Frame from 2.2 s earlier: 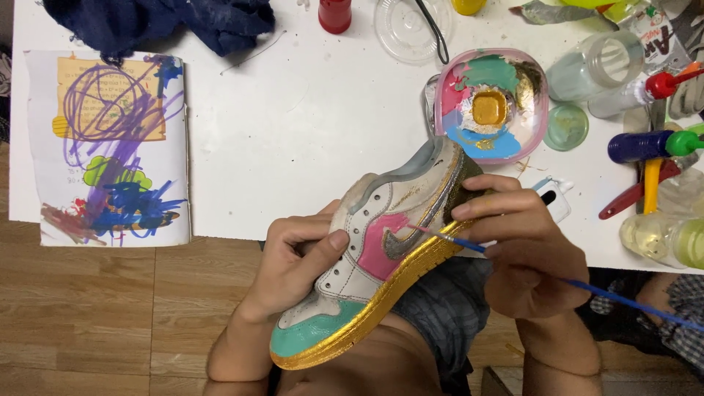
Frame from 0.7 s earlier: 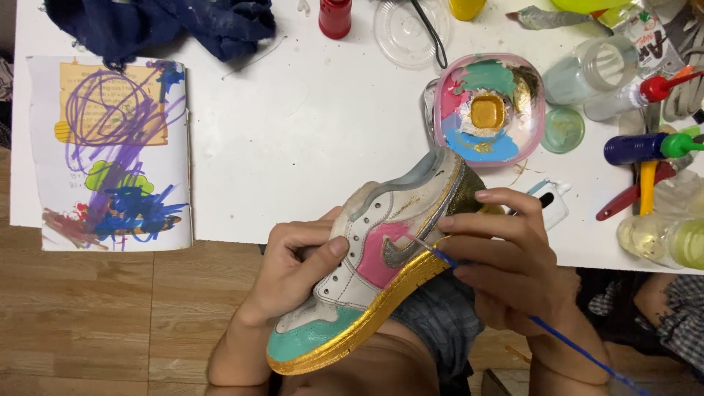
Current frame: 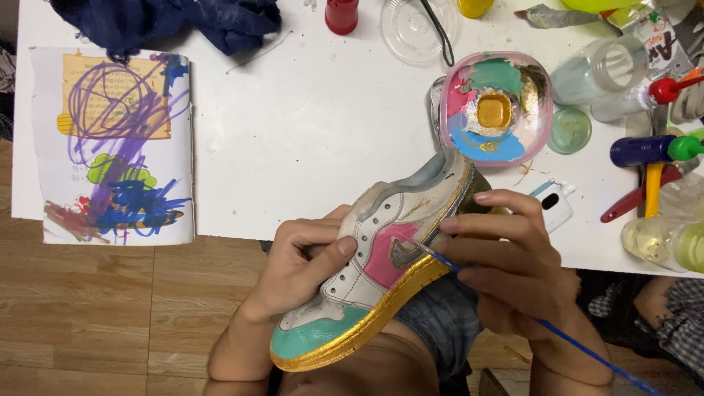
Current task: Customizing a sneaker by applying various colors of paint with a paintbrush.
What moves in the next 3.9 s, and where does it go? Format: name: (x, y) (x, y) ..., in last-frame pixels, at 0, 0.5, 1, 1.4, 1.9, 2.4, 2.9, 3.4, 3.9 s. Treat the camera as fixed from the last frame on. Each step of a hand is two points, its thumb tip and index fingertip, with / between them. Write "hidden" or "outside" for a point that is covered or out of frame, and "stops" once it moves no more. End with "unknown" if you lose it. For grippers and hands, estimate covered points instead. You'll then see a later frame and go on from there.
thin blue paintbrush: (535, 317) (541, 320) (560, 197) (546, 179) (557, 209) (562, 243) (566, 275) (562, 306) (553, 320)
left hand: (356, 239)/(370, 261) (359, 242)/(366, 272) (367, 246)/(373, 273) (367, 245)/(368, 274) (370, 249)/(370, 276) (369, 250)/(374, 276) (369, 250)/(373, 276) (367, 249)/(364, 280) (363, 248)/(350, 284)
right hand: (493, 283)/(468, 280) (501, 293)/(471, 286) (500, 212)/(476, 214) (480, 208)/(455, 212) (486, 228)/(458, 226) (526, 246)/(477, 249) (534, 270)/(481, 269) (516, 282)/(486, 282) (517, 304)/(487, 294)

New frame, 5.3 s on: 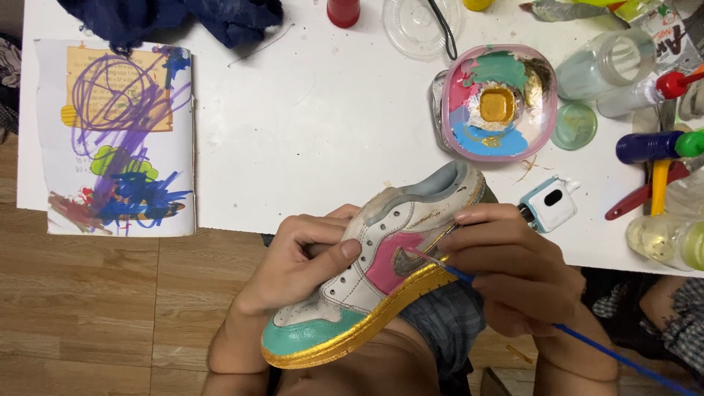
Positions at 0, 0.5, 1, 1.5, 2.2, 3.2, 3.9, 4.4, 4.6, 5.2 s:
painted sneaker with gold sole: (380, 266) (380, 265) (378, 263) (383, 265) (382, 267) (257, 231) (273, 231) (297, 191) (299, 190) (331, 222)
thin blue paintbrush: (547, 321) (555, 313) (570, 305) (545, 323) (577, 326) (622, 319) (581, 316) (585, 310) (576, 311) (373, 232)
left hand: (361, 244)/(353, 278) (360, 241)/(349, 277) (360, 240)/(351, 277) (363, 241)/(359, 275) (362, 243)/(365, 270) (226, 212)/(217, 255) (271, 285)/(267, 252) (272, 295)/(201, 236) (279, 300)/(229, 238) (303, 250)/(350, 248)
right hand: (502, 301)/(479, 288) (506, 290)/(488, 282) (575, 320)/(496, 274) (489, 284)/(478, 278) (524, 287)/(497, 285) (635, 333)/(599, 293) (582, 317)/(567, 295) (586, 312)/(572, 289) (577, 312)/(574, 284) (354, 231)/(341, 217)

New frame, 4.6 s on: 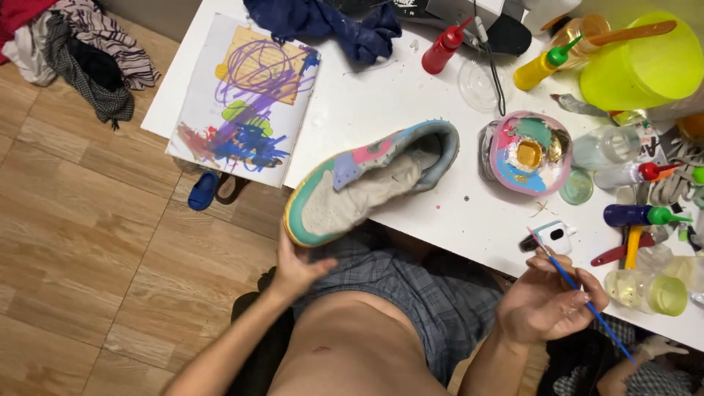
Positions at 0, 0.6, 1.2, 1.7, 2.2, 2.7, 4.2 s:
painted sneaker with gold sole: (371, 179) (403, 208) (385, 204) (374, 178) (419, 150) (415, 180) (394, 143)
thin blue paintbrush: (582, 296) (462, 198) (459, 182) (478, 148) (549, 204) (508, 229) outside
left hand: (333, 262)/(298, 205) (353, 232)/(390, 241) (338, 218)/(384, 214) (320, 216)/(343, 167) (411, 227)/(365, 136) (401, 225)/(363, 154) (374, 175)/(364, 148)
right hand: (583, 294)/(582, 278) (446, 196)/(434, 187) (431, 190)/(423, 171) (445, 162)/(446, 143) (512, 188)/(526, 177) (478, 217)/(489, 217) outside

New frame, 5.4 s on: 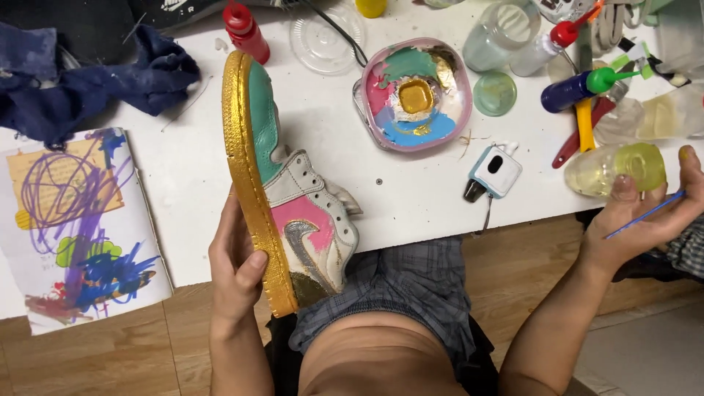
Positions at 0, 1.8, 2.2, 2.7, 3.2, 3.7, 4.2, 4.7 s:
painted sneaker with gold sole: (286, 196) (302, 186) stops
thin blue paintbrush: (658, 208) (623, 212) (647, 212) (663, 259) (505, 291) (497, 272) (509, 167) (487, 69)
clear jar of yellowish liquid: (605, 172) (583, 188) (583, 193) (557, 238) (431, 290) (434, 275) (450, 184) (445, 90)
yellow-green jar lid: (638, 169) (615, 186) (611, 193) (588, 245) (443, 303) (419, 288) (371, 176) (178, 215)
left hand: (261, 252)/(245, 178) (272, 232)/(221, 177) (249, 266)/(209, 198) unknown
right hand: (628, 179)/(686, 163) (585, 201)/(655, 176) (560, 197)/(658, 188) (540, 247)/(643, 246) (462, 305)/(481, 273) (410, 311)/(476, 271) (423, 219)/(494, 152) (414, 114)/(460, 49)

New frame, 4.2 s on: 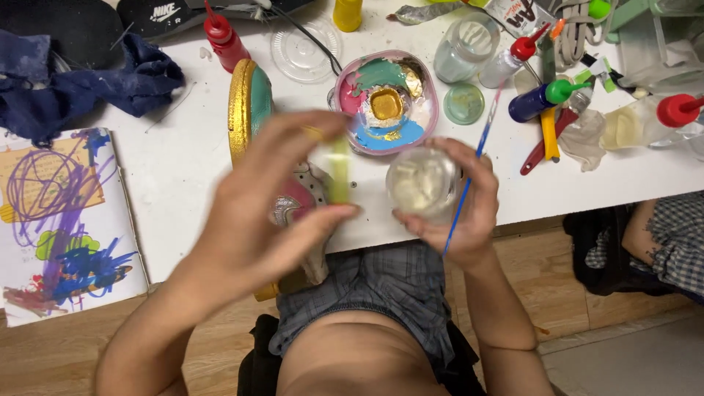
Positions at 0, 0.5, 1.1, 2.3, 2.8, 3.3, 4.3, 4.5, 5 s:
thin blue paintbrush: (473, 167) (451, 78) (414, 67) (476, 171) (524, 198) (570, 210) (448, 97) (415, 77) (399, 77)
clear jar of yellowish liquid: (424, 185) (414, 97) (382, 86) (430, 181) (499, 203) (537, 194) (544, 181) stops
yellow-green jar lid: (339, 171) (161, 208) (150, 200) (335, 208) (512, 193) (554, 190) (568, 178) stops
left hand: (361, 216)/(335, 129) (182, 231)/(127, 205) (171, 222)/(131, 200) (373, 257)/(357, 164) (490, 203)/(489, 180) (446, 261)/(505, 228) (188, 231)/(199, 202) stops
right hand: (397, 217)/(458, 153) (389, 119)/(426, 59) (367, 109)/(387, 48) (420, 227)/(464, 147) (457, 217)/(512, 177) (518, 211)/(571, 184) (436, 96)/(419, 100) (386, 81)/(384, 95) (370, 83)/(374, 98)

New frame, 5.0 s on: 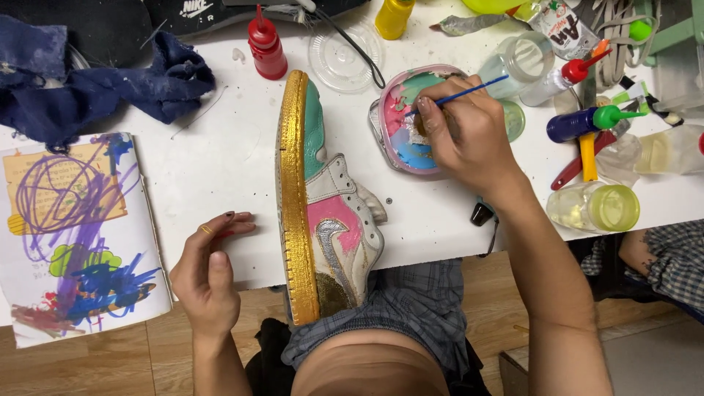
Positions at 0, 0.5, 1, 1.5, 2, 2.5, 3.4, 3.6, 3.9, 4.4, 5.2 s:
thin blue paintbrush: (453, 97) (448, 106) (449, 111) (451, 113) (456, 113) (459, 120) (451, 113) (454, 115) (456, 115) (455, 131) (460, 129)
right hand: (423, 101)/(422, 115) (420, 107)/(417, 116) (418, 111)/(416, 121) (421, 111)/(418, 123) (423, 111)/(421, 113) (425, 117)/(420, 117) (423, 112)/(419, 115) (422, 113)/(418, 117) (427, 114)/(422, 113) (426, 127)/(423, 121) (432, 123)/(433, 123)

